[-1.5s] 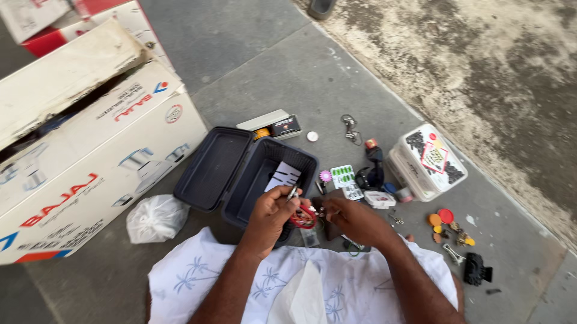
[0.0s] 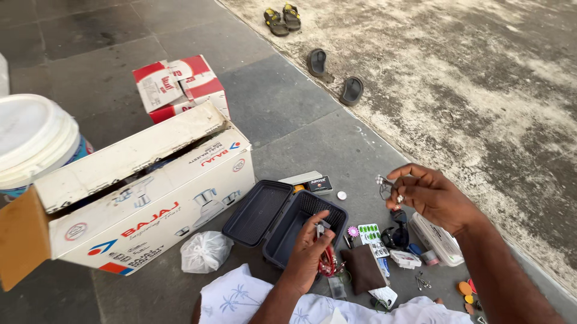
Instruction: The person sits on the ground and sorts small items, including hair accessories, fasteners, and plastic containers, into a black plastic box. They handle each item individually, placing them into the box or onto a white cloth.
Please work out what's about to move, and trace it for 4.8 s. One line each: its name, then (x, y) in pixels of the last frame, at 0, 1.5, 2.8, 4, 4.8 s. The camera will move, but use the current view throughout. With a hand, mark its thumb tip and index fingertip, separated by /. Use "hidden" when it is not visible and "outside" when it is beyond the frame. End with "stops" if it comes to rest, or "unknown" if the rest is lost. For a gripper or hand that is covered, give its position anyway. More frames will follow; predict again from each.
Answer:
black hair tie with white beads: (388, 188) (405, 310) outside outside outside
bunch of red hair ties on a metal key clip: (326, 257) outside outside outside outside
left hand: (331, 233)/(329, 213) (361, 290)/(364, 304) (367, 318)/(371, 319) outside outside
right hand: (402, 192)/(389, 180) outside/(462, 317) outside/(480, 320) outside outside/(404, 315)

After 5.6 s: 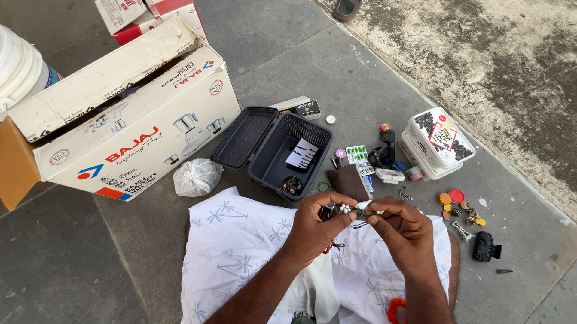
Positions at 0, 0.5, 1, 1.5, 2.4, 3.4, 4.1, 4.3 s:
black hair tie with white beads: (357, 212) (361, 216) (362, 222) (367, 217) (350, 195) (538, 271) (538, 283) (538, 283)
bunch of red hair ties on a metal key clip: (330, 245) (334, 234) (333, 222) (332, 229) (315, 231) (391, 241) (383, 226) (361, 216)
left hand: (355, 217)/(357, 207) (357, 220)/(356, 214) (360, 223)/(357, 219) (356, 218)/(358, 216) (313, 186)/(316, 189) (418, 247)/(414, 237) (376, 210)/(382, 177) (357, 200)/(356, 165)
right hand: (372, 220)/(373, 207) (371, 225)/(371, 209) (370, 229)/(371, 218) (369, 229)/(372, 206) (444, 206)/(397, 185) outside/(576, 262) (382, 225)/(397, 194) (357, 221)/(367, 183)

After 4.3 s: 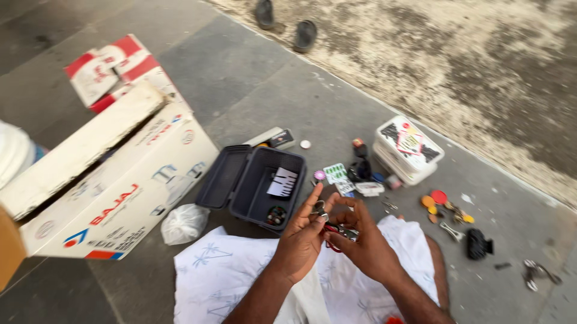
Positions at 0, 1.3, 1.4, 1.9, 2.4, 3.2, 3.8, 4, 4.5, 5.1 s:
bunch of red hair ties on a metal key clip: (332, 231) (304, 250) (303, 248) (297, 226) (294, 217) (258, 211) (259, 213) (260, 216) (257, 211) (253, 208)
brown zip pouch: (341, 207) (341, 207) (341, 207) (341, 207) (341, 207) (341, 207) (341, 207) (341, 207) (341, 207) (324, 202)
left hand: (323, 217)/(320, 182) (273, 234)/(278, 225) (271, 233)/(274, 222) (314, 255)/(303, 229) (243, 205)/(246, 194) (216, 185)/(217, 183) (221, 185)/(220, 182) (222, 184)/(220, 181) (226, 185)/(222, 182) (247, 196)/(240, 190)
right hand: (328, 237)/(335, 198) (296, 262)/(292, 255) (293, 255)/(292, 251) (306, 205)/(284, 212) (285, 200)/(276, 199) (248, 208)/(244, 198) (253, 204)/(253, 201) (254, 204)/(255, 204) (249, 200)/(240, 190) (337, 195)/(339, 191)

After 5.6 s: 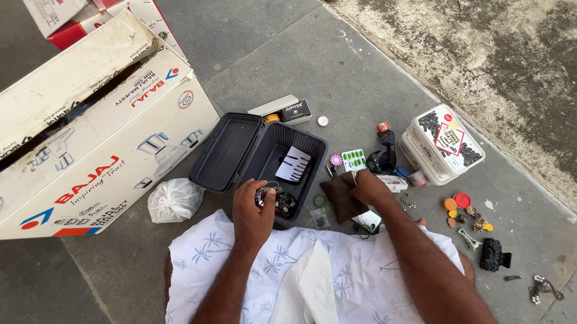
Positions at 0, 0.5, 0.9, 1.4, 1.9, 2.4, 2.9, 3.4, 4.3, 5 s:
brown zip pouch: (344, 196) (361, 166) (345, 167) (311, 159) (314, 163) (326, 162) (310, 164) (204, 180) (174, 238) (167, 243)
left hand: (272, 192)/(265, 184) (320, 195)/(307, 175) (338, 173)/(332, 160) (316, 165)/(309, 149) (322, 166)/(313, 154) (323, 166)/(326, 146) (321, 163)/(307, 142) (217, 190)/(189, 162) (176, 246)/(158, 227) (281, 182)/(282, 177)
right hand: (353, 193)/(360, 184) (369, 160)/(367, 155) (363, 163)/(356, 158) (355, 163)/(350, 159) (334, 174)/(327, 164) (338, 168)/(338, 156) (347, 163)/(341, 162) (353, 190)/(344, 184) (352, 196)/(348, 195) (351, 182)/(354, 182)

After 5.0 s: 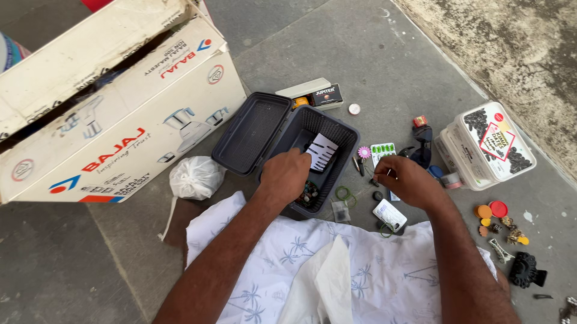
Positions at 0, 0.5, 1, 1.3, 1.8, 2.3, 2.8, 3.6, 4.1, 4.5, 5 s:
bunch of red hair ties on a metal key clip: (293, 186) (301, 190) (298, 187) (292, 189) (297, 181) (301, 182) (296, 159) (298, 169) (298, 169) (301, 170) (401, 246)
left hand: (300, 172)/(302, 167) (295, 178)/(296, 173) (290, 180)/(293, 174) (286, 175)/(287, 176) (291, 170)/(292, 166) (288, 179)/(289, 174) (287, 161)/(299, 150) (283, 164)/(295, 154) (288, 166)/(299, 163) (288, 175)/(288, 161) (352, 241)/(333, 195)
right hand: (376, 179)/(379, 179) (412, 157)/(414, 157) (363, 173)/(372, 175) (381, 153)/(384, 157) (379, 161)/(380, 163) (375, 162)/(377, 166) (367, 168)/(370, 174) (348, 184)/(346, 189) (324, 205)/(327, 203) (339, 192)/(337, 195) (393, 231)/(387, 234)

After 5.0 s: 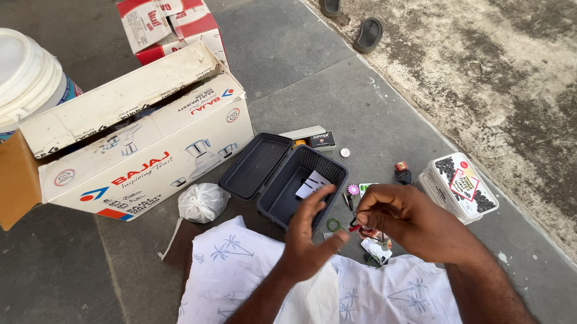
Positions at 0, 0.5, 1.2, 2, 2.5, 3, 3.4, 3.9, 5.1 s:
bunch of red hair ties on a metal key clip: (370, 231) (356, 278) (359, 304) (356, 317) (356, 317) (355, 309) (363, 323) (365, 323) (366, 307)
left hand: (337, 232)/(323, 198) (370, 287)/(374, 264) (367, 293)/(377, 279) (356, 291)/(375, 287) (364, 297)/(367, 294) (340, 286)/(342, 279) (348, 315)/(341, 291) outside/(357, 314) (360, 320)/(363, 310)
right hand: (364, 219)/(361, 224) (387, 230)/(384, 234) (383, 242)/(380, 245) (370, 253)/(367, 260) (358, 263)/(355, 267) (367, 323)/(362, 320) (374, 319)/(370, 312) (375, 314)/(369, 308) outside/(382, 309)

